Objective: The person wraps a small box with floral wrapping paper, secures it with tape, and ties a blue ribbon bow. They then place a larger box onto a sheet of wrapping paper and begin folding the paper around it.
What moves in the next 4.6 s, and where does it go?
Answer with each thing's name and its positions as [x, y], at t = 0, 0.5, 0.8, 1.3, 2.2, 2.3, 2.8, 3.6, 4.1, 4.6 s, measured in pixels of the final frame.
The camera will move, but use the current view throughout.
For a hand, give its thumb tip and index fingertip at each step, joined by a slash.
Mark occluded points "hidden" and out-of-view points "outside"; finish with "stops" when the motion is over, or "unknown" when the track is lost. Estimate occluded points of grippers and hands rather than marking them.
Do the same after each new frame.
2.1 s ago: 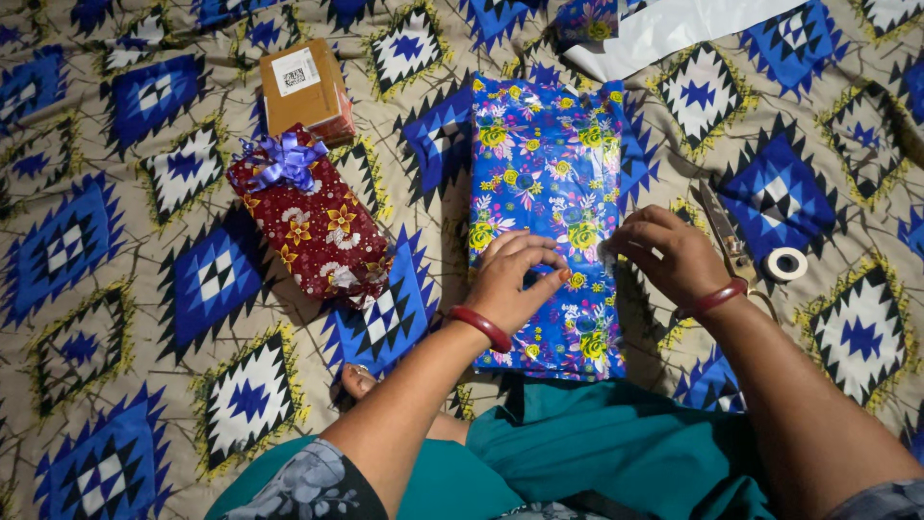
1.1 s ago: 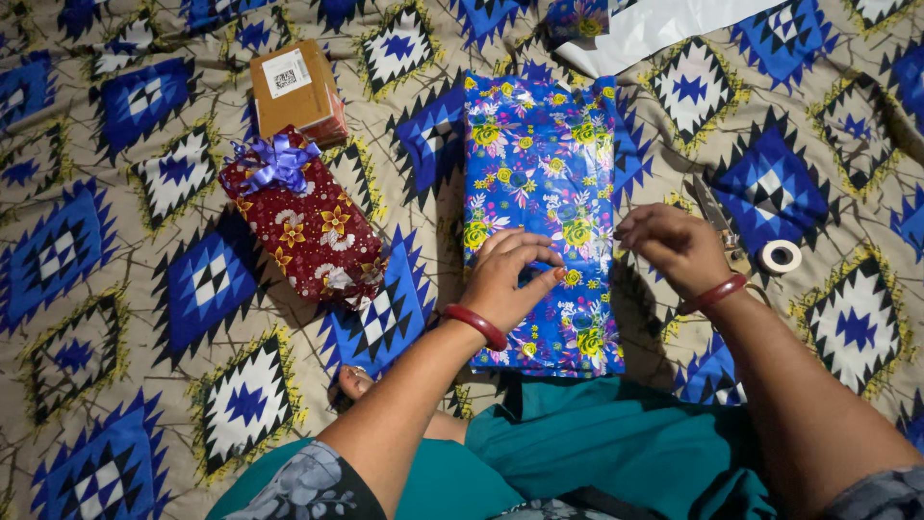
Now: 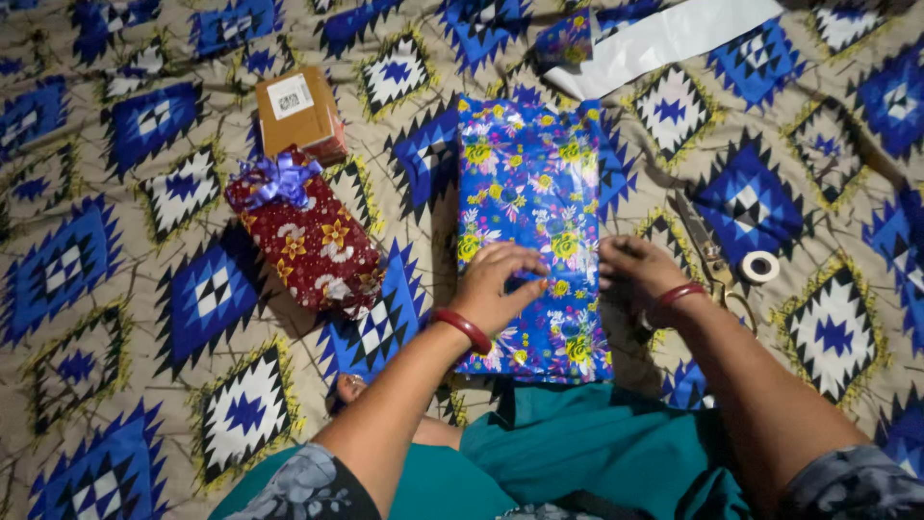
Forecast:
box in blue floral wrapping paper: [528, 238] [521, 244] [530, 256] [554, 145] [536, 235] [536, 234] [537, 237] [536, 250] [551, 169] [616, 223]
left hand: [542, 286]/[539, 273] [449, 234]/[453, 252] [463, 230]/[461, 238] [477, 230]/[505, 226] [447, 232]/[449, 250] [456, 238]/[433, 265] [464, 241]/[432, 264] [497, 256]/[501, 253] [468, 243]/[452, 210] [540, 274]/[491, 181]
right hand: [607, 247]/[604, 248] [598, 232]/[580, 239] [583, 248]/[574, 246] [592, 253]/[641, 150] [557, 246]/[576, 182] [559, 251]/[587, 179] [492, 326]/[491, 245] [574, 206]/[585, 191] [628, 202]/[634, 121] [638, 279]/[646, 231]

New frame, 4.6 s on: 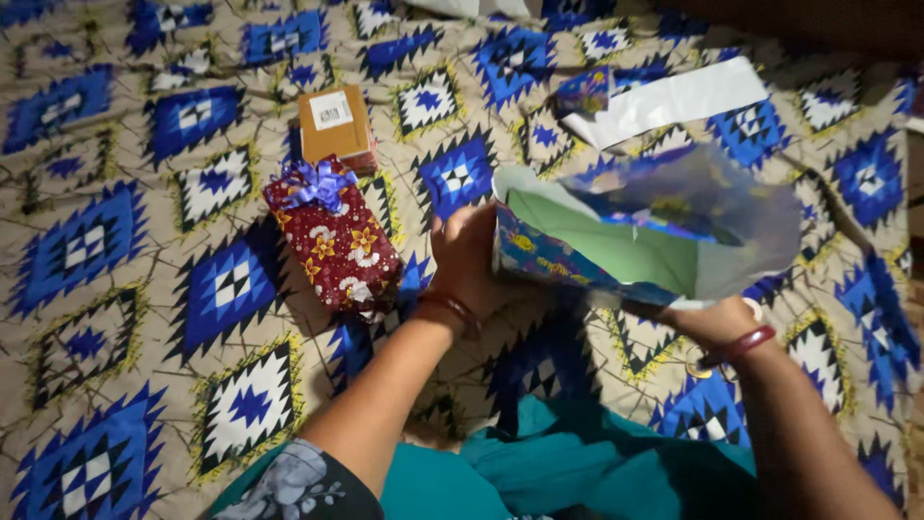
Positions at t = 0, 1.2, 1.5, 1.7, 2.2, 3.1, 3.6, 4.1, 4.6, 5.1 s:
box in blue floral wrapping paper: [614, 246] [597, 290] [593, 300] [603, 299] [602, 301] [604, 302] [603, 302] [595, 294] [593, 290] [583, 255]
left hand: [543, 291]/[507, 204] [546, 345]/[513, 226] [536, 349]/[519, 230] [535, 343]/[523, 233] [539, 344]/[525, 234] [536, 341]/[523, 228] [503, 272]/[528, 244] [537, 341]/[514, 227] [531, 342]/[514, 241] [506, 248]/[507, 199]
right hand: [629, 304]/[638, 262] [634, 323]/[656, 225] [641, 324]/[640, 275] [771, 298]/[707, 276] [658, 359]/[644, 286] [612, 368]/[600, 349] [585, 354]/[571, 326] [720, 245]/[704, 199] [615, 348]/[608, 301] [611, 279]/[611, 238]

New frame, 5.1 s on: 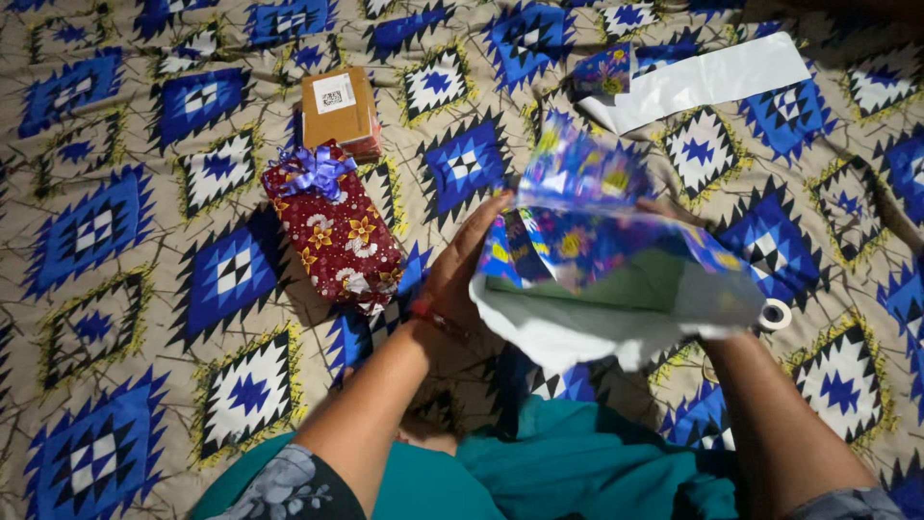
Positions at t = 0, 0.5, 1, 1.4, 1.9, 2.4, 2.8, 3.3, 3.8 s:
box in blue floral wrapping paper: [592, 253] [617, 205] [629, 213] [627, 210] [612, 233] [619, 229] [623, 196] [626, 159] [636, 154]
left hand: [509, 246]/[511, 194] [553, 252]/[516, 170] [559, 265]/[532, 185] [548, 256]/[510, 174] [542, 276]/[509, 190] [533, 252]/[498, 199] [564, 255]/[512, 180] [517, 154]/[528, 128] [557, 202]/[539, 115]
right hand: [622, 277]/[624, 234] [643, 285]/[653, 242] [653, 232]/[614, 227] [599, 189]/[570, 170] [811, 223]/[835, 189] [726, 262]/[751, 234] [739, 242]/[723, 204] [805, 134]/[751, 136] [812, 169]/[740, 127]

